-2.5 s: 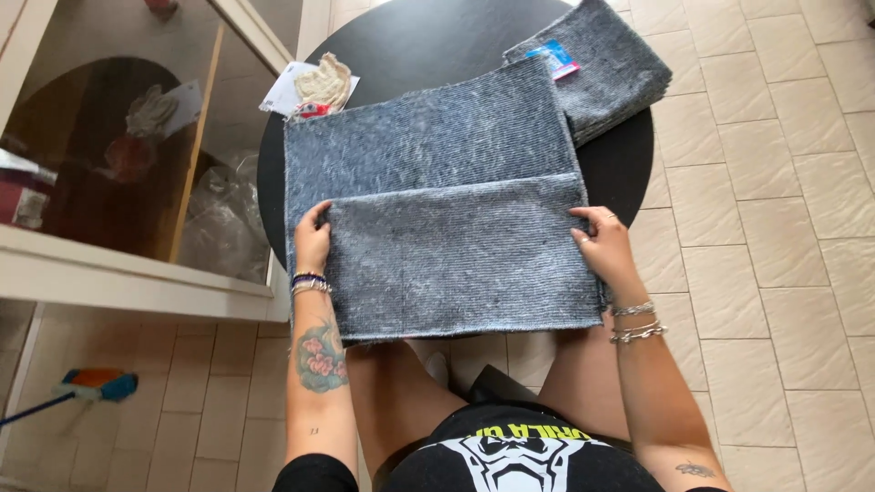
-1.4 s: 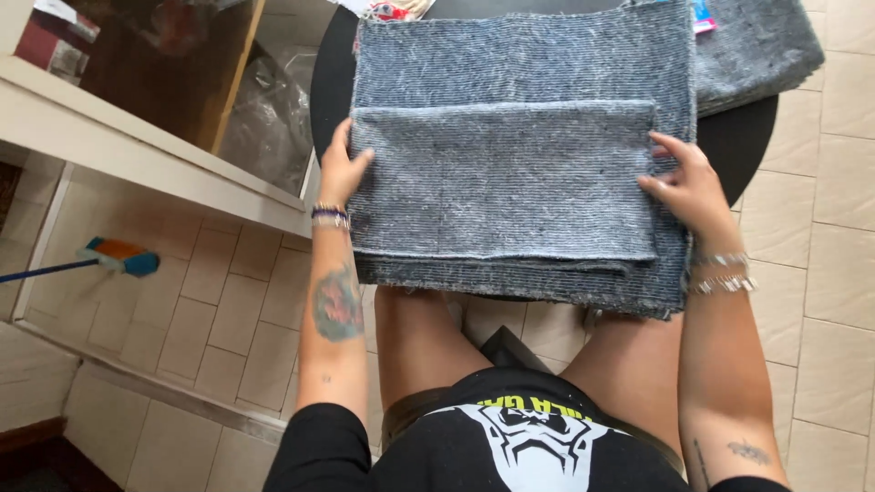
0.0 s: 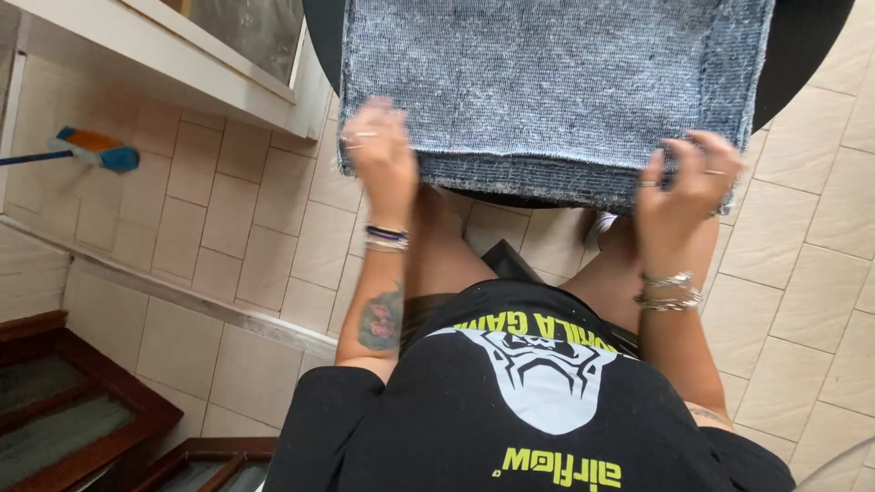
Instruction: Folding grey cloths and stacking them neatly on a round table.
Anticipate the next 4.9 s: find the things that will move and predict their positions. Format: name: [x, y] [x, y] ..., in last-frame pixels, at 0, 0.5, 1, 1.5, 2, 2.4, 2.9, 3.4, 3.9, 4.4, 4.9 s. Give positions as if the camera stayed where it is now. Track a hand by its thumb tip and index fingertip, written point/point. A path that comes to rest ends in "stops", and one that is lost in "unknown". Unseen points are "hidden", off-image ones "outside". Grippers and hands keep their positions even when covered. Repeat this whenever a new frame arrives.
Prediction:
grey cloth with large blue label: [530, 79] [526, 61] [524, 59] [528, 60] [533, 65] [533, 61] [538, 59] [634, 22] [616, 56] stops
left hand: [398, 134]/[408, 111] [501, 133]/[498, 104] [515, 7]/outside [417, 3]/outside [422, 123]/[398, 84] [409, 162]/[394, 143] [434, 118]/[408, 82] [633, 126]/[650, 115] [511, 144]/[539, 101] [584, 100]/[578, 47] [589, 43]/outside
right hand: [658, 159]/[655, 142] [525, 170]/[531, 132] [532, 0]/outside [655, 10]/outside [560, 127]/[592, 75] [612, 131]/[652, 87] [596, 147]/[623, 99] [714, 96]/[661, 80] [671, 111]/[705, 79] [675, 126]/[702, 104] [679, 129]/[695, 128]

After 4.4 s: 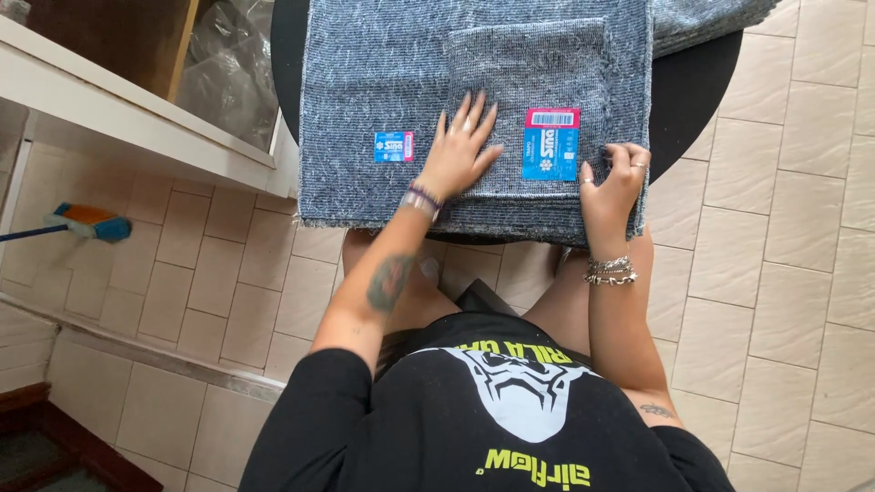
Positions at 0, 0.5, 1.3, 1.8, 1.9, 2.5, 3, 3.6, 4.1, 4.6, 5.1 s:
grey cloth with large blue label: [526, 108] [527, 111] [445, 122] [455, 122] [454, 121] [459, 120] [498, 115] [534, 117] [531, 121] [530, 117] [525, 114]
left hand: [507, 149]/[498, 106] [508, 102]/[501, 60] [374, 157]/[375, 168] [351, 180]/[363, 177] [353, 179]/[363, 197] [371, 183]/[369, 197] [461, 165]/[462, 117] [557, 196]/[557, 145] [492, 29]/[478, 27] [483, 56]/[487, 39] [515, 186]/[513, 143]
right hand: [588, 164]/[606, 145] [591, 167]/[604, 165] [488, 151]/[492, 125] [417, 130]/[443, 87] [415, 113]/[445, 69] [417, 162]/[449, 111] [458, 227]/[450, 190] [495, 244]/[510, 217] [594, 184]/[602, 164] [581, 183]/[583, 158] [543, 185]/[581, 147]

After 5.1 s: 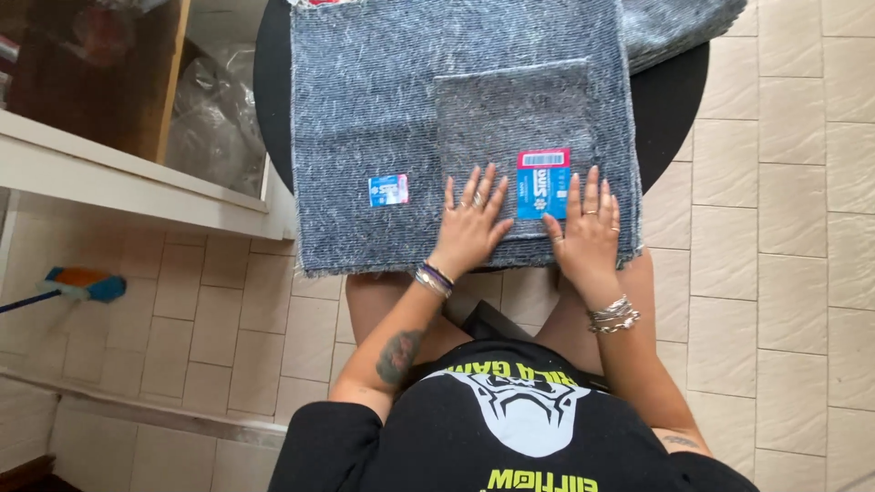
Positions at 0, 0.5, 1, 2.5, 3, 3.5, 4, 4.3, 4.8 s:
grey cloth with large blue label: [517, 150] [514, 152] [472, 198] outside outside outside stops
left hand: [515, 220]/[508, 179] [459, 225]/[427, 197] [412, 236]/[371, 217] [487, 161]/[493, 138] stops
right hand: [543, 217]/[575, 177] [567, 160]/[598, 125] [548, 210]/[572, 181] outside [643, 40]/[674, 24] [670, 27]/outside [680, 27]/outside [675, 28]/outside [696, 12]/outside

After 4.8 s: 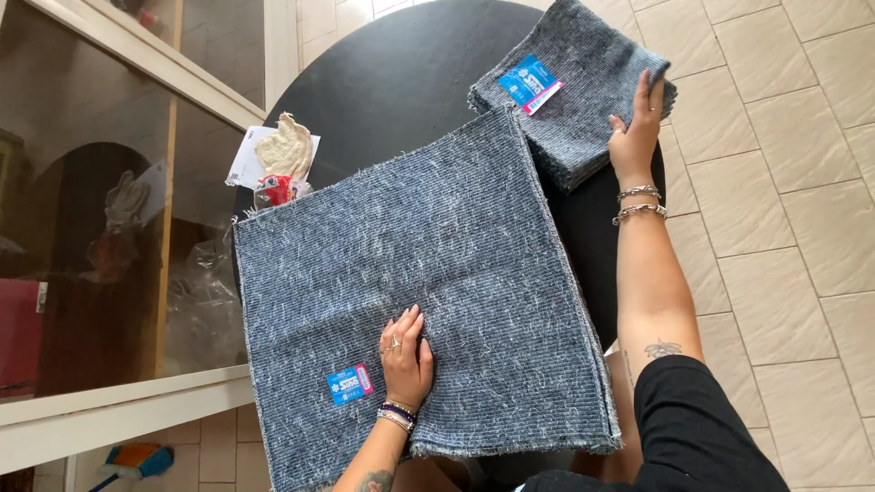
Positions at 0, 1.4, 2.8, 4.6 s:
grey cloth with large blue label: [570, 82] [581, 126] stops
blue-grey cloth with small label: [418, 294] [418, 294] [406, 329] [414, 309]
left hand: [422, 341]/[424, 318] [424, 341]/[423, 317] [289, 486]/[274, 474] [19, 429]/outside
right hand: [615, 117]/[646, 68] [580, 241]/[592, 211] [626, 439]/[595, 404] unknown

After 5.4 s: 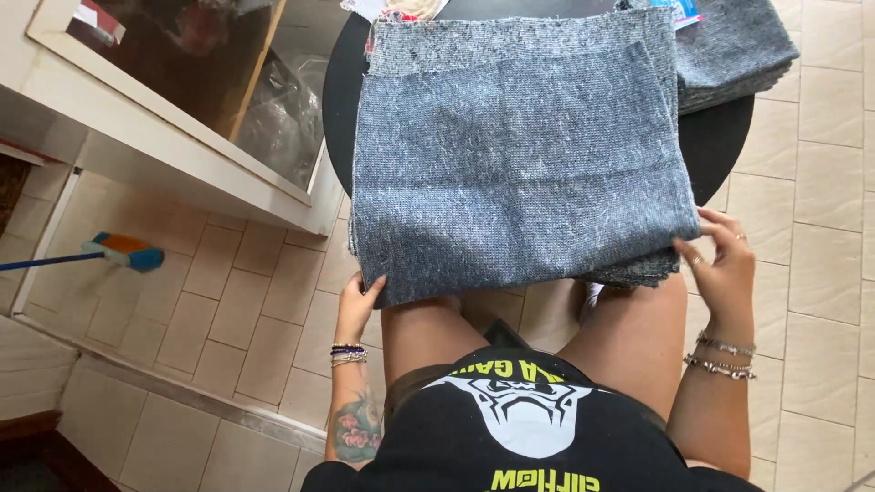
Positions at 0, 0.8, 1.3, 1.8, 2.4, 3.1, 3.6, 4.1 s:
blue-grey cloth with small label: [520, 175] [533, 184] [580, 173] [591, 184] [599, 186] [602, 187] [593, 188] [576, 194]
left hand: [384, 276]/[377, 271] [414, 244]/[420, 230] [632, 254]/[623, 254] [557, 217]/[555, 210] [521, 150]/[508, 131] [538, 175]/[528, 145] [526, 178]/[521, 154] [504, 185]/[510, 172]
right hand: [674, 240]/[684, 229] [683, 251]/[701, 235] [701, 236]/[664, 249] [661, 244]/[663, 242] [686, 245]/[683, 247] [663, 192]/[679, 183] [666, 167]/[677, 170] [634, 253]/[655, 243]

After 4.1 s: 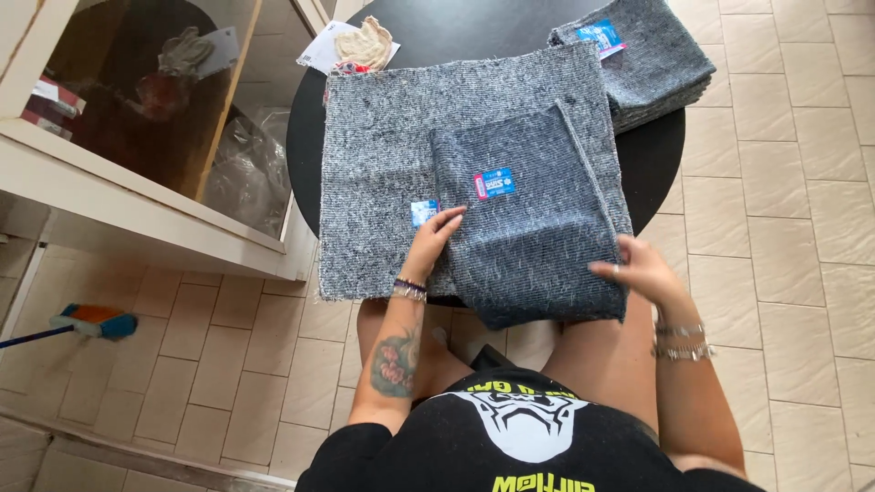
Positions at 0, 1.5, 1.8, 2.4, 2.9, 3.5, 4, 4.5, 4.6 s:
blue-grey cloth with small label: [528, 219] [455, 215] [455, 217] [461, 212] [460, 218] [470, 239] [461, 191] stops
left hand: [460, 218]/[465, 205] [345, 272]/[335, 259] [454, 254]/[461, 229] [374, 231]/[350, 207] [335, 284]/[343, 266] [276, 182]/[276, 179] [437, 235]/[428, 204] [452, 251]/[450, 243] [443, 252]/[445, 244]
right hand: [591, 268]/[609, 256] [487, 293]/[495, 251] [461, 281]/[463, 247] [531, 249]/[552, 214] [577, 281]/[567, 270] [690, 145]/[711, 138] [505, 234]/[496, 215] [512, 244]/[510, 237] [519, 244]/[520, 238]

